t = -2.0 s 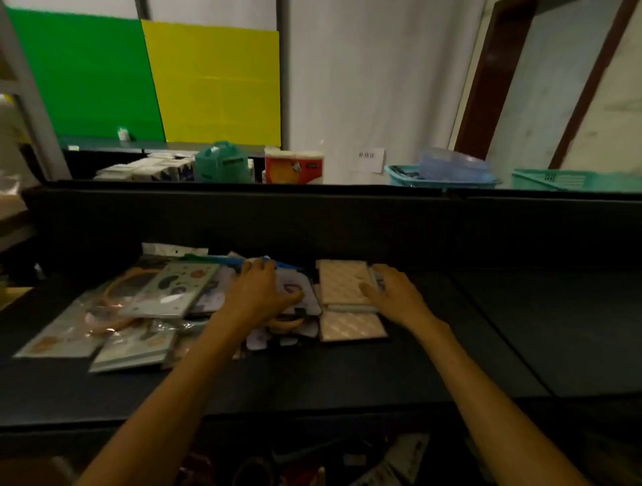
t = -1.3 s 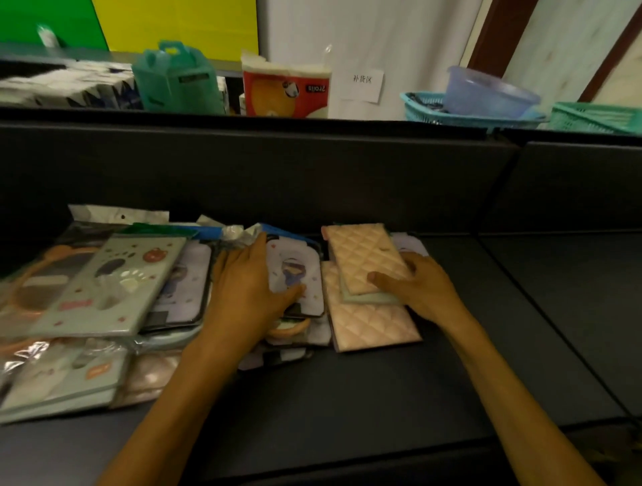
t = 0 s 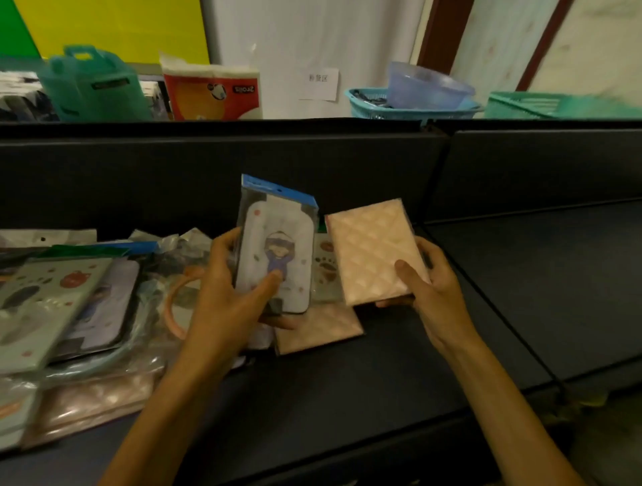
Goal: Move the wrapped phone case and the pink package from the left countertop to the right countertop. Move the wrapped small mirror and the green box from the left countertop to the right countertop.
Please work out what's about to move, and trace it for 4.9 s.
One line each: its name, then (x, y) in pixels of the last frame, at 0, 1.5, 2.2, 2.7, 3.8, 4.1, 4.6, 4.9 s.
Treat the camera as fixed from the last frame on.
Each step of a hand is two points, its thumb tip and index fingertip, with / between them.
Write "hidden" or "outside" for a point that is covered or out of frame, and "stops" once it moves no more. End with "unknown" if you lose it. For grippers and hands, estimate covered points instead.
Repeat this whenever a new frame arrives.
wrapped cartoon phone case: (278, 251) outside outside outside outside stops
pink quilted package: (376, 252) outside outside outside outside stops
left hand: (284, 269)/(251, 226) outside outside outside outside outside/(604, 273) (478, 365)/(436, 332) (340, 351)/(301, 317)
right hand: (397, 262)/(406, 238) outside outside outside outside outside/(636, 256) (509, 322)/(485, 288) (399, 314)/(381, 278)

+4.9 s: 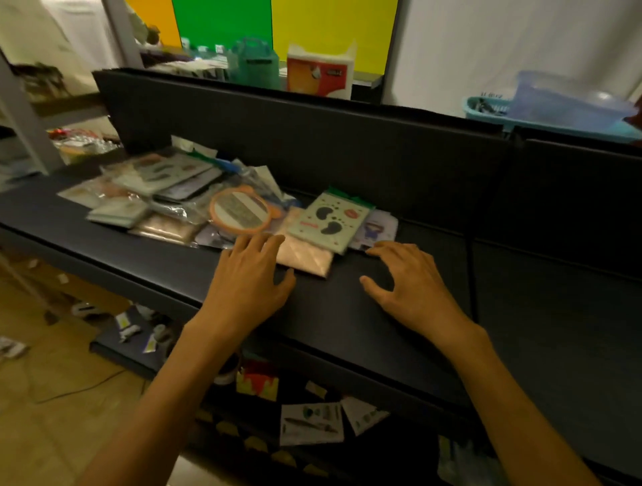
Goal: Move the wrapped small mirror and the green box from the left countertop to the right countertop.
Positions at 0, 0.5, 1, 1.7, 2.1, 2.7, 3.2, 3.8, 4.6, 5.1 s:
wrapped orange bear-ear mirror: (241, 211) (241, 211) (241, 211) (237, 195) (237, 188) (475, 353) outside outside outside outside
green footprint box: (331, 220) (331, 220) (328, 220) (343, 215) (363, 232) outside outside outside outside outside
left hand: (292, 270)/(280, 235) (251, 221)/(240, 183) (251, 221)/(249, 183) (247, 204)/(240, 148) (245, 189)/(245, 167) (452, 346)/(469, 307) outside outside outside outside
right hand: (361, 276)/(368, 245) (327, 232)/(346, 208) (312, 226)/(350, 215) (341, 224)/(367, 212) (361, 247)/(386, 231) outside unknown

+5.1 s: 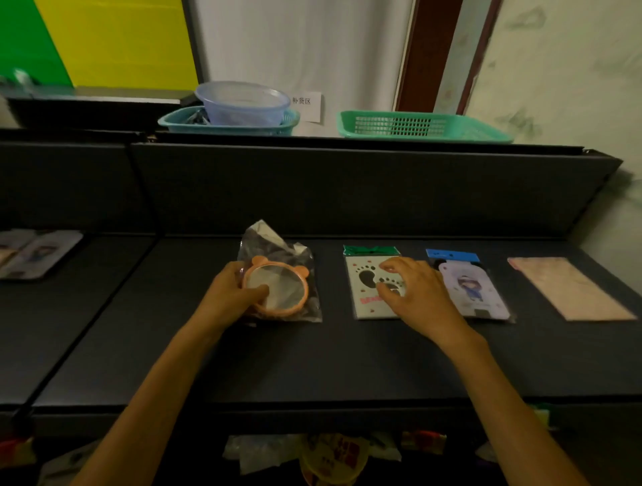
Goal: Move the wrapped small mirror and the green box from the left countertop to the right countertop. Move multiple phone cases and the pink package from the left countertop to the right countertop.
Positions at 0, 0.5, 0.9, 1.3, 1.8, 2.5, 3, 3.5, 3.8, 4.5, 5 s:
wrapped cartoon phone case: outside outside outside outside outside outside outside outside outside (134, 417) (401, 320)
pink quilted package: outside outside outside outside outside outside outside outside outside outside (546, 414)
left hand: (266, 288)/(255, 265) (253, 293)/(242, 248) (161, 318)/(140, 279) outside outside outside outside outside outside (111, 441)/(143, 372) (394, 339)/(388, 295)
right hand: (376, 284)/(381, 260) (341, 280)/(345, 252) (252, 295)/(254, 266) (96, 316)/(109, 287) outside outside outside outside outside outside (570, 438)/(625, 412)

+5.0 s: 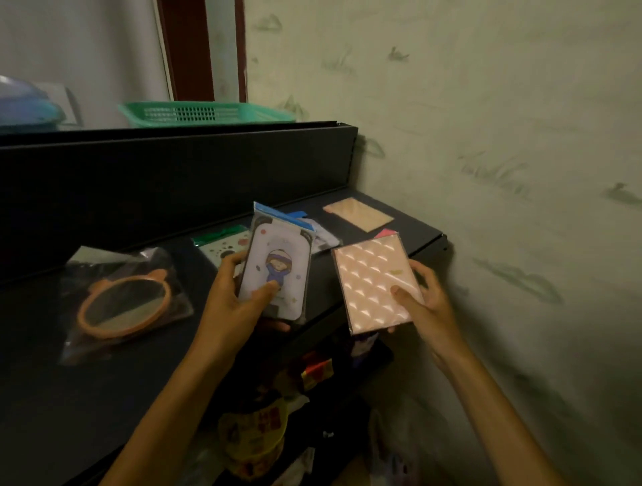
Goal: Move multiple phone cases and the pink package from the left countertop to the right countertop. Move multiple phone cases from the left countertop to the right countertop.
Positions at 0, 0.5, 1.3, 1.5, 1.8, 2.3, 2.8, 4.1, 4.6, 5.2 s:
wrapped cartoon phone case: (277, 266) (309, 204) (314, 216) (308, 226) (305, 233) stops
pink quilted package: (377, 283) (369, 218) (362, 213) stops
left hand: (278, 280)/(259, 252) (307, 215)/(290, 196) (312, 223)/(294, 209) (307, 230)/(287, 220) (305, 237)/(279, 218) (242, 279)/(203, 250) outside outside outside unknown
right hand: (391, 288)/(405, 260) (381, 216)/(387, 198) (365, 204)/(358, 192) (359, 207)/(351, 196) (352, 212)/(343, 198) (294, 241)/(282, 224) (35, 413)/(17, 375) outside outside outside

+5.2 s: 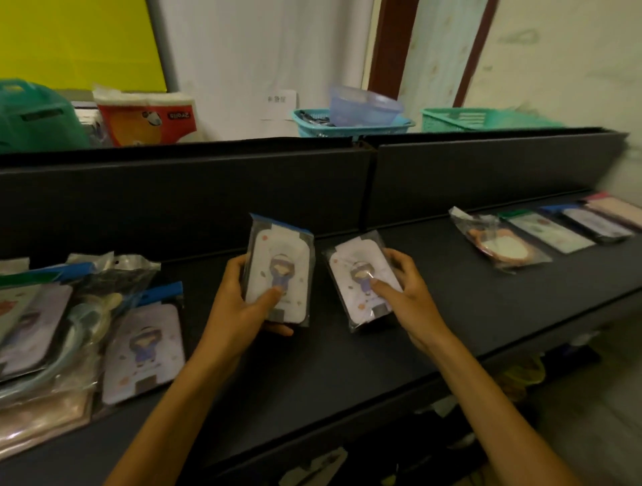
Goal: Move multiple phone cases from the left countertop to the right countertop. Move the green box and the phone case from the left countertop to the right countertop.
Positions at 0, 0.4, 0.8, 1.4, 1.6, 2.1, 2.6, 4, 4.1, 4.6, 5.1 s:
wrapped cartoon phone case: (280, 273) (474, 285) (634, 288) (622, 219) (607, 205) (599, 196) (610, 207) (600, 218) stops
wrapped cartoon phone case: (363, 279) (569, 304) outside outside (640, 225) (586, 216) (597, 217) hidden hidden hidden hidden
left hand: (284, 284)/(260, 253) (481, 301)/(450, 264) (636, 300)/(610, 267) (619, 227)/(598, 206) (602, 214)/(584, 195) (588, 206)/(582, 188) (594, 213)/(591, 200) (511, 322)/(473, 293) (491, 338)/(451, 308) (317, 360)/(274, 329) (156, 334)/(117, 296)
right hand: (371, 280)/(382, 252) (584, 307)/(603, 279) outside outside outside (594, 215)/(590, 197) (615, 211)/(605, 201) (522, 281)/(500, 259) (501, 289)/(478, 266) (360, 309)/(338, 282) (241, 299)/(227, 267)

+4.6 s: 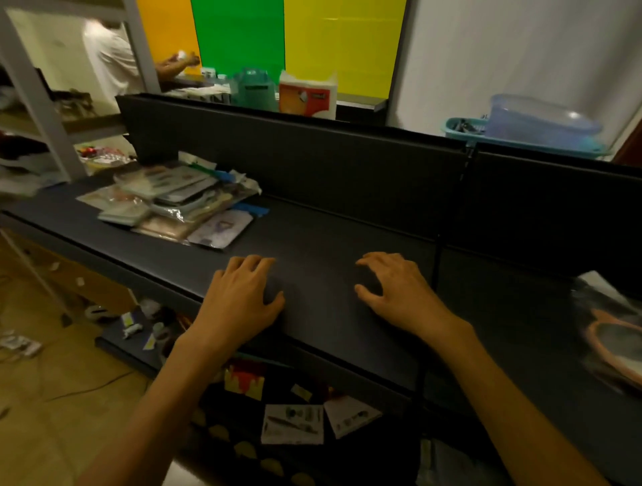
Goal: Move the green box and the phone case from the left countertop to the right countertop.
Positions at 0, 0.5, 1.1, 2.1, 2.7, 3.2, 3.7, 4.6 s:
green footprint box: (160, 179) (160, 179) (160, 179) (160, 175) (158, 167) (168, 164) (262, 224) outside
wrapped cartoon phone case: (191, 190) (191, 190) (191, 190) (186, 184) (205, 177) (243, 190) (349, 275) outside
left hand: (286, 289)/(275, 251) (223, 217)/(220, 188) (161, 186)/(173, 174) (158, 176)/(163, 157) (155, 168)/(164, 152) (169, 168)/(167, 144) (262, 230)/(261, 189) outside
right hand: (354, 285)/(355, 256) (284, 231)/(291, 208) (202, 196)/(215, 184) (169, 184)/(201, 194) (200, 181)/(221, 175) (241, 200)/(258, 190) (350, 294)/(381, 270) outside

